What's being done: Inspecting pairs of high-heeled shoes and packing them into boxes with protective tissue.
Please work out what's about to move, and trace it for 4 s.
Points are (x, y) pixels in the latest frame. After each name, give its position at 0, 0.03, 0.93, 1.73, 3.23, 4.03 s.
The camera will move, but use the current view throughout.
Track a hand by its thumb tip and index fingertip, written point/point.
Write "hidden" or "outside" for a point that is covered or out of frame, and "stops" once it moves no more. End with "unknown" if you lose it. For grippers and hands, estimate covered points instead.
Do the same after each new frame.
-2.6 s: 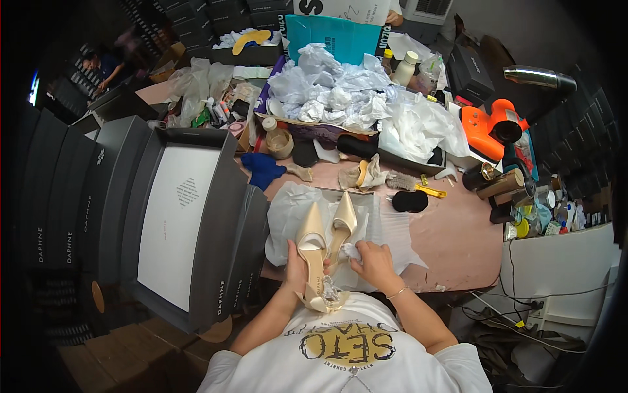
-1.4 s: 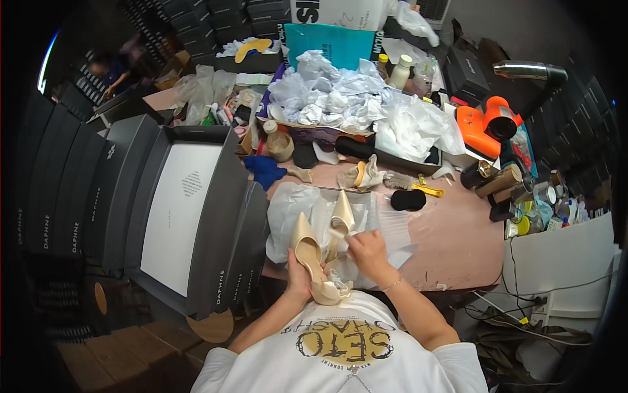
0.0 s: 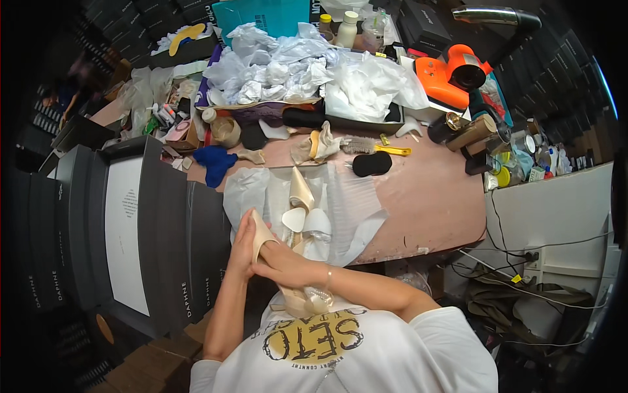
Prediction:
cream satin high-heeled shoe: (267, 248) (265, 249) (275, 241) (275, 250) (295, 229) (282, 257)
white toe insert: (293, 219) (293, 219) (282, 254) (271, 240) hidden (282, 242)
crumpled tissue wad: (317, 225) (317, 225) hidden hidden hidden (300, 248)
left hand: (249, 219)/(256, 211) (249, 220)/(257, 211) (272, 242)/(275, 236) (275, 247)/(286, 245) (282, 241)/(307, 232) (267, 249)/(292, 249)
right hand: (253, 267)/(257, 248) (264, 271)/(263, 256) (303, 260)/(292, 252) (320, 231)/(325, 217) (302, 240)/(291, 226) (300, 256)/(300, 238)

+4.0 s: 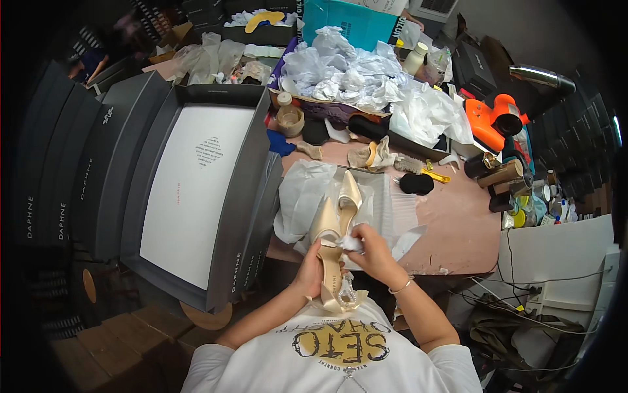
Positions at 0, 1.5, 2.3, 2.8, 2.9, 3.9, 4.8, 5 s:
cream satin high-heeled shoe: (329, 251) (396, 227) (389, 223) (396, 202) (381, 215) (411, 218) (397, 222) (396, 219)
cream satin high-heeled shoe: (348, 199) (347, 218) (350, 211) (356, 206) (344, 218) (375, 217) (368, 223) (367, 221)
left hand: (317, 240)/(338, 244) (344, 233)/(342, 223) (347, 230)/(359, 217) (355, 221)/(358, 211) (343, 226)/(348, 219) (374, 240)/(375, 223) (360, 208)/(372, 212) (358, 207)/(370, 213)
right hand: (350, 251)/(354, 234) (396, 211)/(407, 190) (397, 239)/(391, 226) (404, 226)/(391, 225) (390, 235)/(377, 237) (413, 247)/(409, 245) (409, 220)/(391, 231) (407, 220)/(391, 231)

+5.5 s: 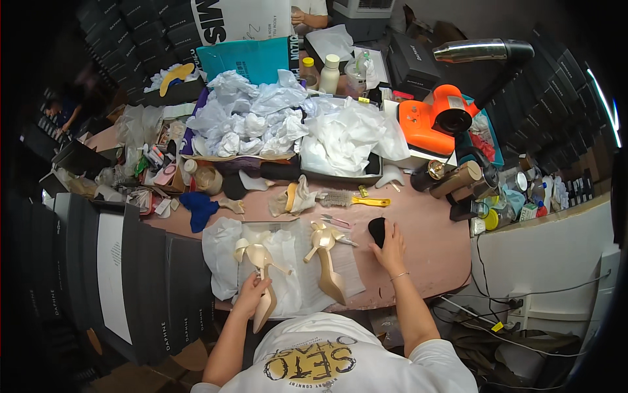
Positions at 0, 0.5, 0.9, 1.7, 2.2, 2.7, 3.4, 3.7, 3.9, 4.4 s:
cream satin high-heeled shoe: (327, 259) (327, 259) (327, 259) (322, 273) (303, 303) (334, 323) (340, 296) (348, 291) (355, 305) (345, 307)
cream satin high-heeled shoe: (262, 277) (265, 269) (262, 266) (267, 306) stops
black oval pad: (378, 231) (311, 168) (311, 185) (306, 210) stops
white translucent shoe bag: (221, 255) (221, 255) (221, 255) (221, 255) (221, 255) (221, 255) (221, 261) (255, 233) (290, 228) (343, 267)
left hand: (267, 280)/(267, 277) (271, 288)/(272, 275) (271, 283)/(269, 271) (333, 308)/(325, 286) (297, 332)/(298, 313) (304, 332)/(306, 317) (219, 239)/(219, 234) (219, 251)/(213, 253) (258, 252)/(260, 240) (291, 289)/(305, 270)
right hand: (373, 244)/(386, 223) (321, 183)/(316, 160) (324, 204)/(322, 183) (315, 316)/(323, 305) (293, 340)/(301, 332) (353, 310)/(326, 305) (372, 333)/(333, 301) (383, 328)/(340, 299) (386, 351)/(344, 306) (349, 311)/(332, 287)

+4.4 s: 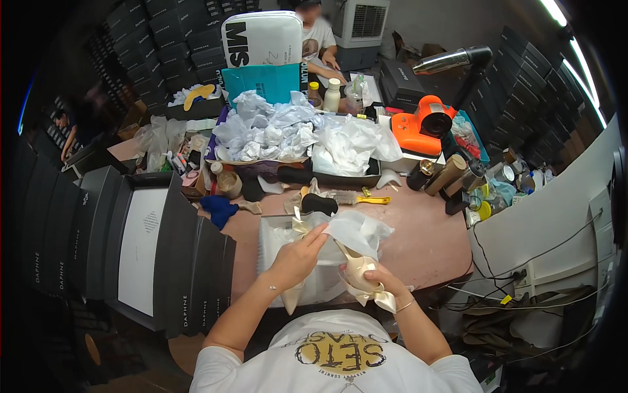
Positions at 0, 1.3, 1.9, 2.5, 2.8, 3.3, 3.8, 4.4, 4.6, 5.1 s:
cream satin high-heeled shoe: (361, 275) (401, 229) stops
cream satin high-heeled shoe: (293, 290) (298, 280) (381, 270) (329, 279) (339, 276) (357, 282) (347, 264) (310, 283) (315, 281) (287, 321)
white translucent shoe bag: (357, 234) (406, 228) stops
white translucent shoe bag: (281, 239) (281, 239) (302, 257) (285, 258) (294, 241) (342, 230) (351, 242) (322, 261) (318, 276) (313, 296)
left hand: (313, 257)/(326, 237) (302, 276)/(302, 273) (291, 236)/(289, 234) (277, 283)/(268, 275) (293, 259)/(293, 252) (332, 273)/(340, 262) (343, 304)/(356, 293) (282, 272)/(285, 268) (293, 282)/(294, 276) (293, 288)/(313, 290)
right hand: (366, 273)/(348, 260) (353, 274)/(339, 247) (379, 305)/(379, 272) (336, 279)/(318, 269) (360, 274)/(327, 268) (363, 276)/(340, 272) (334, 265)/(333, 250) (348, 300)/(346, 294) (355, 273)/(354, 271) (322, 333)/(315, 327)

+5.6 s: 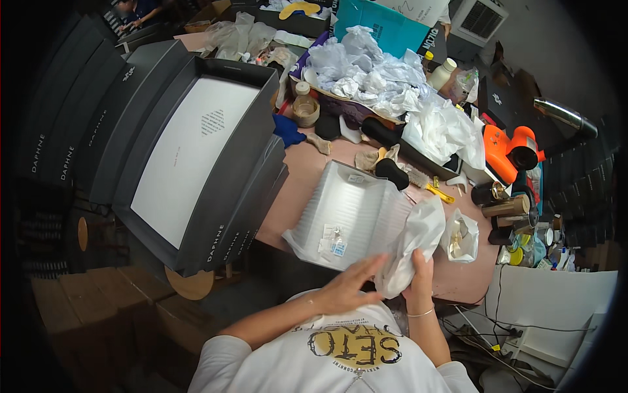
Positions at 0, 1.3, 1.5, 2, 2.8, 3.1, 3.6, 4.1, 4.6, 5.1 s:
cream satin high-heeled shoe: (457, 237) (457, 237) (457, 237) (457, 237) (389, 226) (344, 253) (338, 206) hidden hidden hidden
cream satin high-heeled shoe: (410, 251) (340, 222) hidden hidden hidden hidden hidden hidden hidden hidden
white translucent shoe bag: (460, 237) (460, 237) (460, 237) (460, 237) (393, 216) (337, 251) (338, 213) (343, 180) hidden hidden
white translucent shoe bag: (412, 246) (342, 223) hidden hidden hidden hidden hidden hidden hidden hidden
white foam wrapping sheet: (348, 218) (377, 219) (371, 223) (379, 222) (398, 219) (398, 219) (398, 219) (348, 207) (347, 219) (348, 223)
gray Daphne shoebox lid: (196, 159) (196, 159) (196, 159) (196, 159) (196, 159) (196, 159) (196, 159) (196, 159) (204, 159) (450, 240)
left hand: (376, 287)/(381, 251) (306, 263)/(307, 256) (308, 275)/(313, 260) (346, 250)/(350, 227) (381, 250)/(389, 245) (299, 245)/(306, 215) (365, 226)/(347, 207) (360, 261)/(356, 230) (355, 251)/(346, 220) (350, 248)/(327, 223)
right hand: (420, 250)/(413, 234) (322, 247)/(333, 240) (336, 223)/(341, 215) (394, 200)/(403, 182) (387, 298)/(384, 282) (386, 294)/(383, 258) (356, 274)/(354, 261) (339, 232)/(343, 212) (279, 155)/(274, 139) (435, 264)/(446, 262)

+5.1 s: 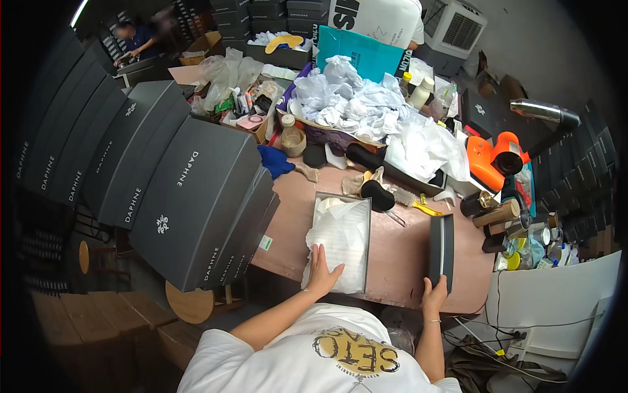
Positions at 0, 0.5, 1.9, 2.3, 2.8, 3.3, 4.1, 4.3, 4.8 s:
gray shoebox base: (339, 244) (339, 244) (332, 257) (328, 257) (327, 260) (383, 271) (471, 297) (464, 303) (464, 303)
gray Daphne shoebox lid: (441, 253) (425, 260) (332, 253) (330, 253) (331, 257) (385, 268) (475, 295) (471, 304) (471, 304)
left hand: (343, 267)/(320, 245) (336, 267)/(312, 254) (303, 247)/(303, 241) (299, 250)/(302, 250) (293, 278)/(288, 270) (348, 287)/(343, 279) (200, 295)/(172, 273) (141, 230)/(132, 226) (152, 203)/(139, 206)
right hand: (428, 279)/(438, 276) (318, 216)/(319, 207) (354, 261)/(356, 261) (345, 262)/(349, 254) (339, 271)/(349, 263) (393, 288)/(400, 273) (439, 285)/(462, 262) (335, 257)/(350, 220) (223, 237)/(245, 207)

